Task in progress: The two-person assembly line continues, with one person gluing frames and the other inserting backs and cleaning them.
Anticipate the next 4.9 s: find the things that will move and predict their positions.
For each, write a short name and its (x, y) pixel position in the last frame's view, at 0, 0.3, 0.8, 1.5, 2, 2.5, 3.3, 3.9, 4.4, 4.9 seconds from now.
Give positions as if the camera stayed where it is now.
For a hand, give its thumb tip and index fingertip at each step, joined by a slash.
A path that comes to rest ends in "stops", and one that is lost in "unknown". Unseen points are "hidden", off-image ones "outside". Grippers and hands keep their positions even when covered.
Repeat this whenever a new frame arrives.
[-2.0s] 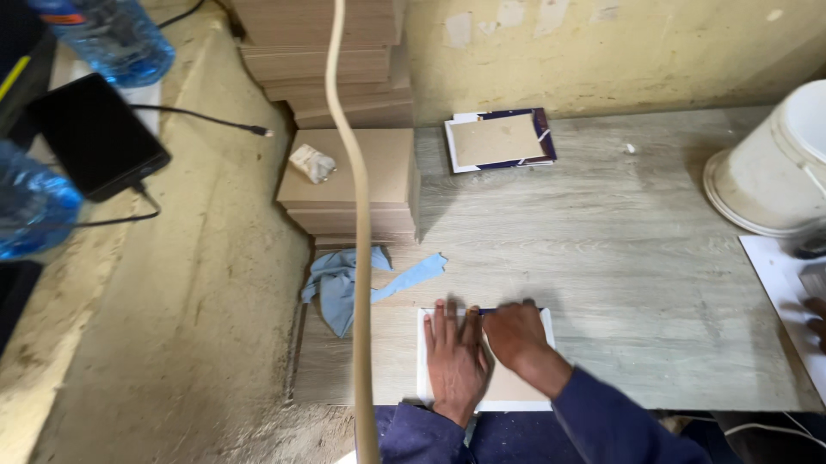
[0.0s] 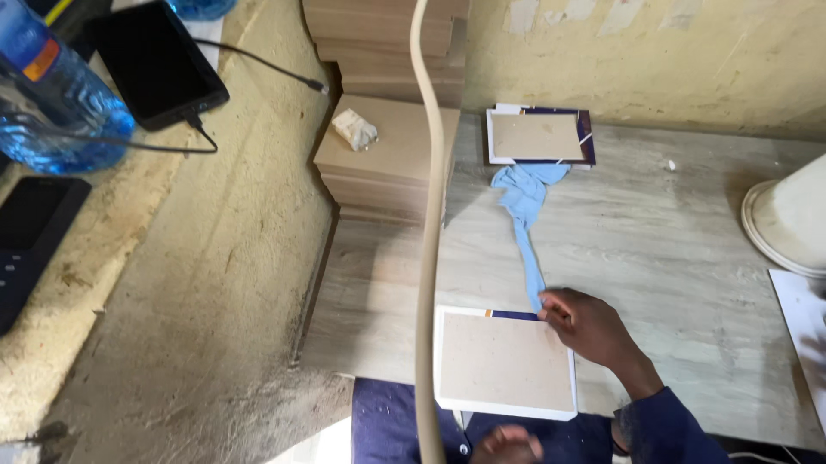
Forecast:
cardboard cover with navy and white printed wrap: (505, 363) (466, 380) (498, 397) (484, 342) (489, 342) (495, 342) (496, 343) (496, 341) (481, 375) (485, 385)
light blue cloth: (527, 200) (525, 202) (525, 202) (525, 202) (525, 202) (525, 202) (508, 243) (503, 252) (574, 243) (574, 243)
left hand: (532, 431)/(529, 435) (459, 414)/(445, 404) (479, 388)/(471, 383) (470, 307)/(463, 302) (479, 328)/(478, 301) (476, 330)/(482, 304) (480, 329)/(481, 295) (477, 332)/(477, 322) (503, 409)/(466, 395) (451, 350)/(457, 363)
right hand: (548, 314)/(546, 311) (550, 346)/(526, 338) (532, 385)/(532, 380) (471, 330)/(488, 304) (484, 345)/(495, 307) (508, 247)/(509, 245) (504, 307)/(506, 308) (516, 309)/(522, 315) (511, 334)/(523, 334) (529, 348)/(539, 366)

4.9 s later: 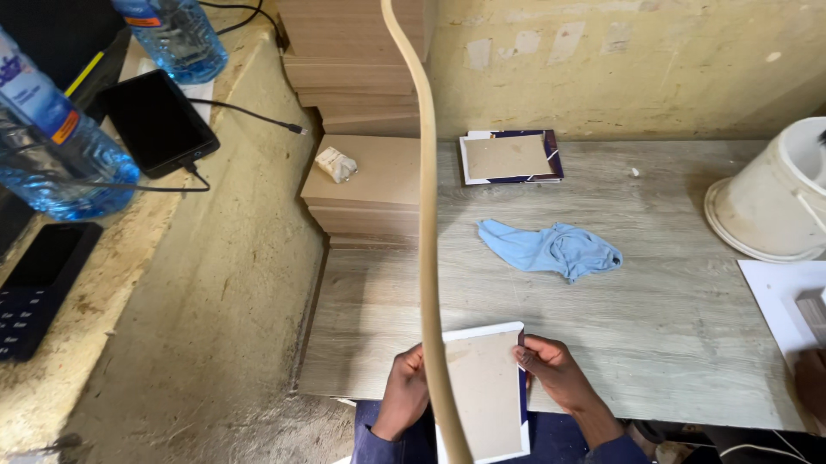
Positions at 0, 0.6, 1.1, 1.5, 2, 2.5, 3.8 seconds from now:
cardboard cover with navy and white printed wrap: (478, 393) (481, 400) (486, 406) (488, 400) (495, 397) (502, 365) (491, 339)
light blue cloth: (552, 250) (552, 250) (552, 250) (552, 250) (552, 250) (552, 250) (500, 277)
left hand: (441, 360)/(448, 372) (441, 358)/(445, 345) (446, 356)/(450, 359) (440, 350)/(435, 351) (450, 350)/(461, 362) (468, 332)/(463, 342) (481, 335)/(479, 306)
right hand: (518, 354)/(529, 371) (515, 346)/(517, 342) (534, 357)/(530, 351) (534, 351)/(531, 347) (549, 352)/(544, 350) (539, 335)/(534, 339) (511, 312)/(510, 311)

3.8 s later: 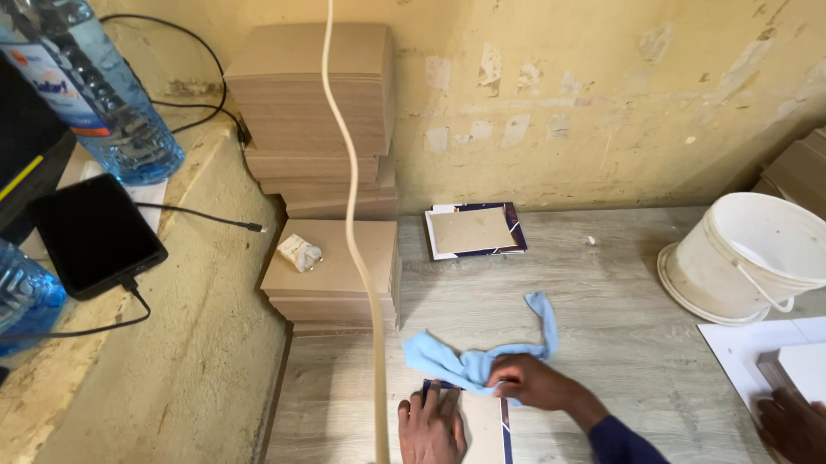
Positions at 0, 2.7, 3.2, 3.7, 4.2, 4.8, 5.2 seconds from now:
cardboard cover with navy and white printed wrap: (470, 430) outside outside outside outside outside outside
light blue cloth: (475, 363) (539, 321) stops
left hand: (459, 426)/(456, 392) outside outside/(420, 459) (407, 462)/(411, 451) (429, 463)/outside (423, 460)/(428, 458) (424, 458)/(425, 462)
right hand: (489, 398)/(488, 396) (452, 452)/(478, 452) (489, 442)/(481, 426) (493, 444)/(487, 435) (507, 447)/(506, 442) (515, 443)/(515, 445) (516, 449)/(512, 443)

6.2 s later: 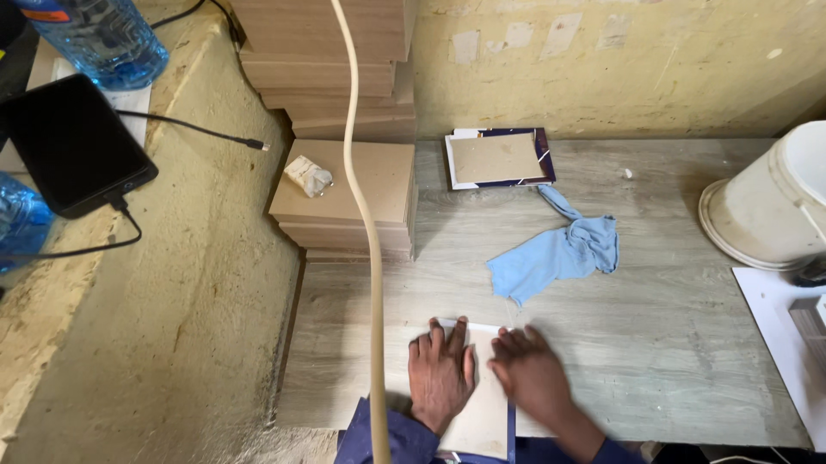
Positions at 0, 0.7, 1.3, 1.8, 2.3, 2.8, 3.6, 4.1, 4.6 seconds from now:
cardboard cover with navy and white printed wrap: (470, 391) (471, 389) (472, 396) (537, 360) (626, 310) (500, 157) (495, 160) (502, 153) (504, 153)
light blue cloth: (560, 254) (531, 267) (498, 266) stops
left hand: (472, 355)/(462, 324) (472, 367)/(463, 336) (453, 378)/(434, 348) (484, 255)/(479, 269) (500, 203)/(490, 207) (491, 243)/(490, 239) stops
right hand: (491, 371)/(497, 353) (469, 327)/(466, 332) (532, 444)/(528, 457) unknown

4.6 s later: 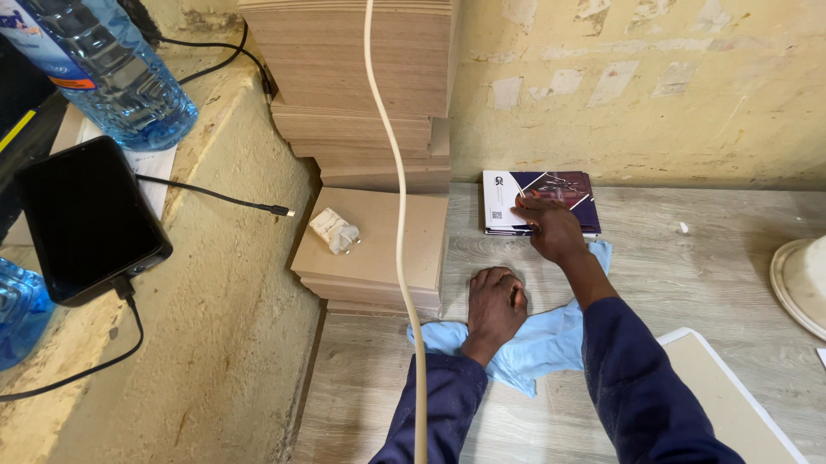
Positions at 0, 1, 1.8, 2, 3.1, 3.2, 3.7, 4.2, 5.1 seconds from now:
light blue cloth: (536, 344) (536, 344) (536, 344) (536, 344) (536, 344) (536, 344) (536, 344) (536, 344) (538, 386)
glue-stained cardboard cover with printed wrap: (723, 402) (723, 402) (711, 426) (716, 429) (505, 463) (503, 461) outside (501, 459) outside
left hand: (521, 297)/(520, 297) (519, 213)/(488, 197) outside outside (458, 419)/(444, 387) (457, 416)/(452, 390) (487, 436)/(486, 401) (484, 440)/(488, 401) (486, 451)/(490, 423)
right hand: (535, 233)/(507, 213) (578, 211)/(588, 207) outside outside (519, 430)/(537, 404) (479, 439)/(507, 398) (495, 447)/(486, 423) (498, 447)/(520, 412) (529, 429)/(531, 430)

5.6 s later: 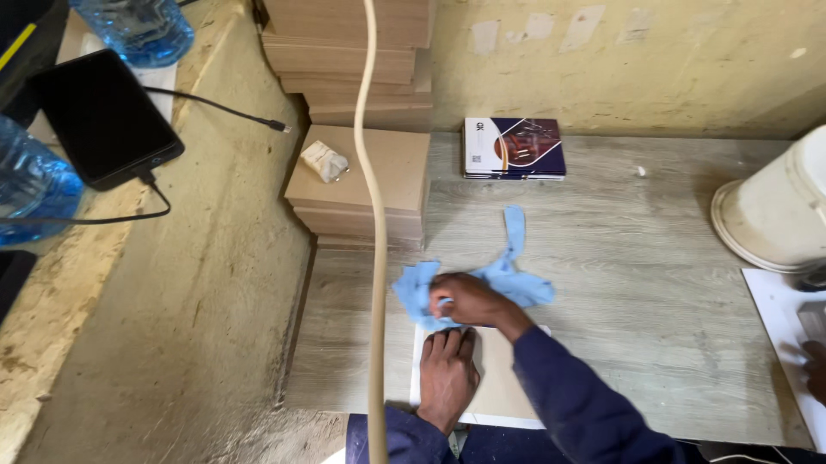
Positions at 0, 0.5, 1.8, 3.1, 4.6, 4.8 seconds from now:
light blue cloth: (471, 286) (478, 259) (527, 266) stops
glue-stained cardboard cover with printed wrap: (481, 376) (483, 377) (493, 408) (480, 374) (487, 374) (487, 421)
left hand: (470, 368)/(473, 337) (479, 462)/(488, 449) (456, 399)/(443, 361) (469, 365)/(468, 328) (468, 429)/(455, 449) (462, 435)/(420, 415)
right hand: (447, 317)/(440, 322) (501, 309)/(509, 305) (530, 391)/(537, 396) (482, 371)/(508, 353) (489, 314)/(503, 315) (506, 363)/(513, 372)

